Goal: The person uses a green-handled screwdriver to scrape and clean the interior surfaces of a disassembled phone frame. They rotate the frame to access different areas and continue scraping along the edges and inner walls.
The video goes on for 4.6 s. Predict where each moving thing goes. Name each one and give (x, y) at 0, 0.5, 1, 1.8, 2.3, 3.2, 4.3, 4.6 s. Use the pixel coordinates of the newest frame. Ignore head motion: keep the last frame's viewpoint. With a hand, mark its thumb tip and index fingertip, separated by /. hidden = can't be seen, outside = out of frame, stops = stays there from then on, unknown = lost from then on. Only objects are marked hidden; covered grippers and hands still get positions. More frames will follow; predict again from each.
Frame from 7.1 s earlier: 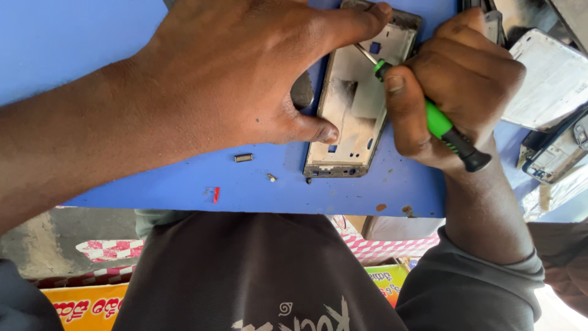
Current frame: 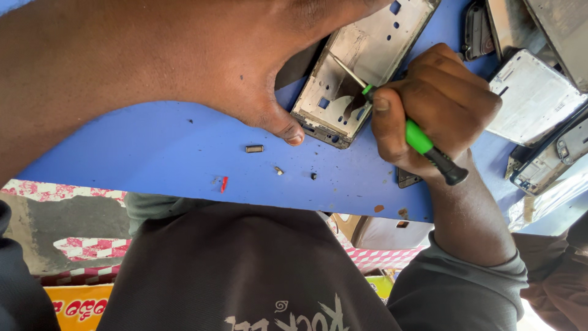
green-handled screwdriver: (411, 131) (387, 164) (407, 137) (389, 153) (378, 170) (386, 154) (395, 143) (414, 144)
right hand: (375, 88)/(385, 100) (352, 114)/(369, 129) (380, 93)/(394, 113) (368, 97)/(383, 117) (360, 122)/(375, 135) (344, 109)/(364, 126) (348, 116)/(371, 127) (362, 121)/(388, 131)

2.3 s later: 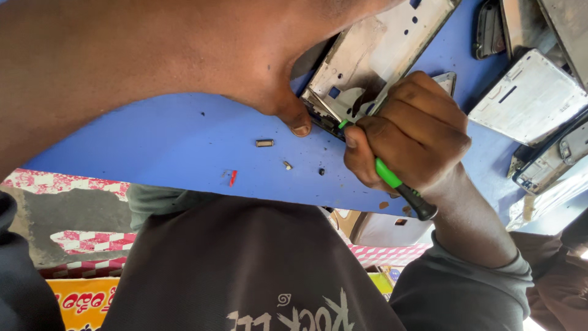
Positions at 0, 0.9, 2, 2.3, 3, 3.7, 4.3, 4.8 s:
green-handled screwdriver: (381, 168) (391, 152) (400, 141) (419, 143) (421, 148) (432, 151) (435, 148) (461, 148)
silver phone frame with dark rim: (375, 55) (376, 47) (363, 55) stops
left hand: (296, 128)/(362, 15) (332, 143)/outside (290, 119)/(337, 31) (294, 122)/(344, 26) (308, 121)/(353, 35) (291, 118)/(327, 35) (293, 119)/(331, 34) (284, 108)/(304, 30)
right hand: (364, 119)/(379, 133) (350, 106)/(369, 124) (353, 113)/(376, 125) (367, 119)/(392, 130) (353, 121)/(380, 128) (355, 120)/(388, 133) (373, 131)/(404, 142) (403, 133)/(430, 144)

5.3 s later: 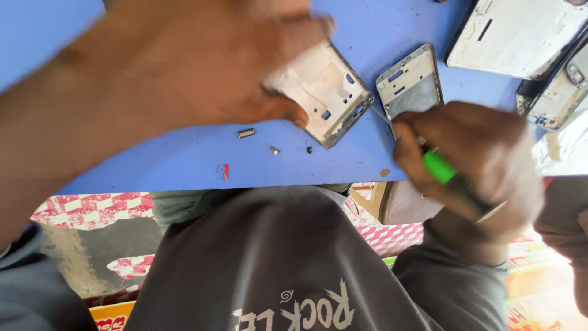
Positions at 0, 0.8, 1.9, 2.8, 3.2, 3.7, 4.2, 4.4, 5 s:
green-handled screwdriver: (436, 165) (381, 185) (383, 196) (386, 202) (385, 198) (380, 202) (388, 194) (390, 194) (386, 191)
silver phone frame with dark rim: (303, 81) (298, 113) (299, 119) (300, 122) (302, 123) (300, 120) (301, 112) stops
left hand: (325, 137)/(337, 44) (301, 158)/(326, 86) (308, 170)/(336, 92) (306, 171)/(335, 97) (310, 172)/(345, 99) (308, 168)/(338, 89) stops
right hand: (402, 131)/(411, 131) (375, 142)/(380, 137) (377, 145)/(379, 149) (381, 152)/(380, 146) (379, 149)/(377, 148) (377, 148)/(375, 145) (379, 140)/(376, 139) (382, 140)/(378, 138) (380, 135)/(378, 133)

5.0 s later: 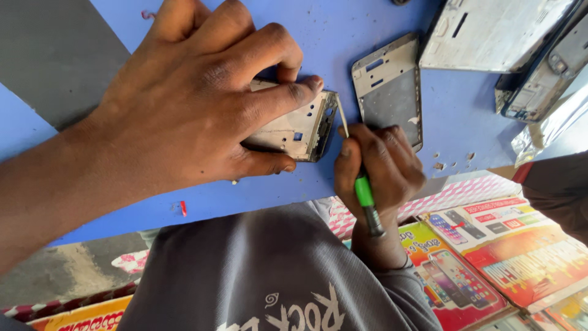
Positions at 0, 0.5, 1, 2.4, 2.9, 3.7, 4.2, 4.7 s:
green-handled screwdriver: (361, 186) (354, 180) (311, 183) (345, 174) (316, 175) (333, 164) (355, 160) (371, 145)
silver phone frame with dark rim: (268, 118) (269, 113) (271, 110) (269, 106) (269, 104) (271, 101) (271, 98) (261, 109)
left hand: (282, 169)/(302, 87) (287, 165)/(308, 80) (294, 155)/(304, 81) (286, 162)/(300, 75) (286, 159)/(303, 76) (290, 148)/(299, 68) (284, 154)/(302, 60) (267, 67)/(248, 34)
right hand: (352, 131)/(352, 127) (345, 121)/(348, 115) (307, 123)/(320, 109) (351, 113)/(348, 111) (318, 108)/(323, 112) (329, 106)/(327, 105) (355, 103)/(347, 101) (353, 93)/(357, 89)

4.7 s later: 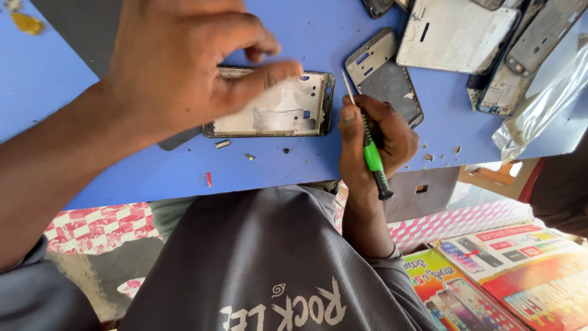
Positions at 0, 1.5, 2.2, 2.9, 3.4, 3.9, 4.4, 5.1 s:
green-handled screwdriver: (370, 152) (391, 141) (364, 134) (361, 131) (349, 137) (336, 148) (348, 138) (360, 126)
silver phone frame with dark rim: (269, 103) (269, 103) (292, 111) stops
left hand: (276, 81)/(260, 55) (280, 12)/outside (292, 99)/(328, 58) (295, 113)/(347, 41) (294, 111)/(357, 5) (304, 114)/outside (304, 111)/outside (308, 110)/outside
right hand: (352, 105)/(355, 102) (382, 112)/(365, 99) (336, 99)/(346, 86) (340, 88)/(344, 83) (327, 90)/(330, 90) (321, 88)/(326, 99) (329, 86)/(330, 87) (329, 80)/(334, 92)

